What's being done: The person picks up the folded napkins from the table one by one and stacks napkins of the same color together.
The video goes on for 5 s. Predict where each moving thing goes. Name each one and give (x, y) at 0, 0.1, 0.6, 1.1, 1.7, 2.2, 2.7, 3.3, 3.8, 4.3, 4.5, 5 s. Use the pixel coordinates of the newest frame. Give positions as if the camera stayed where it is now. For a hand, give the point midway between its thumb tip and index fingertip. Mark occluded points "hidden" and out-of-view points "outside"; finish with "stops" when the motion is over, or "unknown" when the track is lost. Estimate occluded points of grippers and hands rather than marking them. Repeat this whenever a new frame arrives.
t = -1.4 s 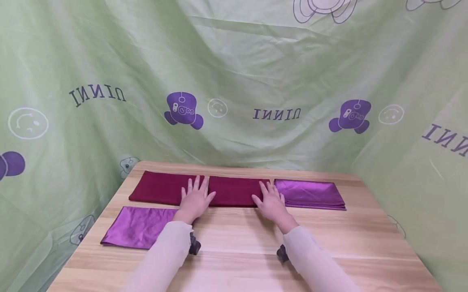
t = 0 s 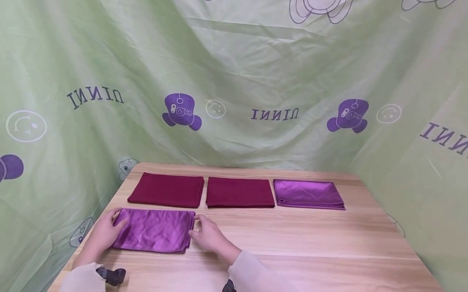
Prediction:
folded purple satin napkin: (152, 230) (152, 230) (151, 229) (149, 231) (146, 230) (156, 222) (169, 213) (196, 208) (226, 203) (259, 199) (270, 198) (292, 195)
left hand: (122, 215) (120, 216) (118, 221) (119, 223) (117, 220) (123, 213) (137, 205) (162, 203) (195, 197) (229, 191) (241, 190) (264, 189)
right hand: (191, 227) (189, 228) (185, 228) (181, 228) (180, 224) (190, 215) (202, 206) (228, 198) (255, 194) (289, 192) (298, 191) (316, 186)

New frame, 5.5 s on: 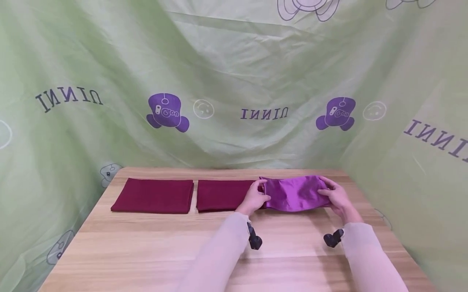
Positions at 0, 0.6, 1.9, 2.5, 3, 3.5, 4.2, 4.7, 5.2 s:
folded burgundy napkin: (229, 195) (229, 195) (229, 195) (229, 195) (229, 195) (229, 194) (231, 196) (229, 191) (213, 188)
left hand: (269, 191) (274, 190) (274, 190) (256, 186) (218, 184) (204, 193) (204, 195) (201, 187) (182, 181)
right hand: (319, 184) (324, 184) (329, 191) (308, 177) (271, 181) (258, 190) (258, 191) (255, 186) (241, 185)

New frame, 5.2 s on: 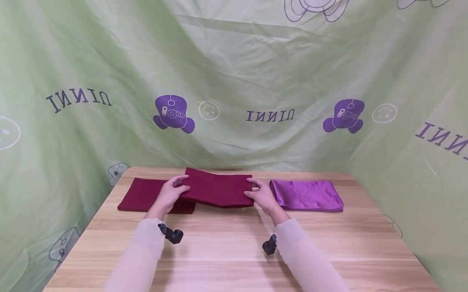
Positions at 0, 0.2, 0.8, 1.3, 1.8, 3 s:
folded burgundy napkin: (218, 189) (209, 189) (180, 192) (167, 195) (161, 194) (161, 195)
left hand: (187, 182) (177, 183) (147, 186) (136, 186) (129, 187) (124, 195)
right hand: (246, 187) (237, 188) (209, 190) (196, 193) (191, 193) (191, 198)

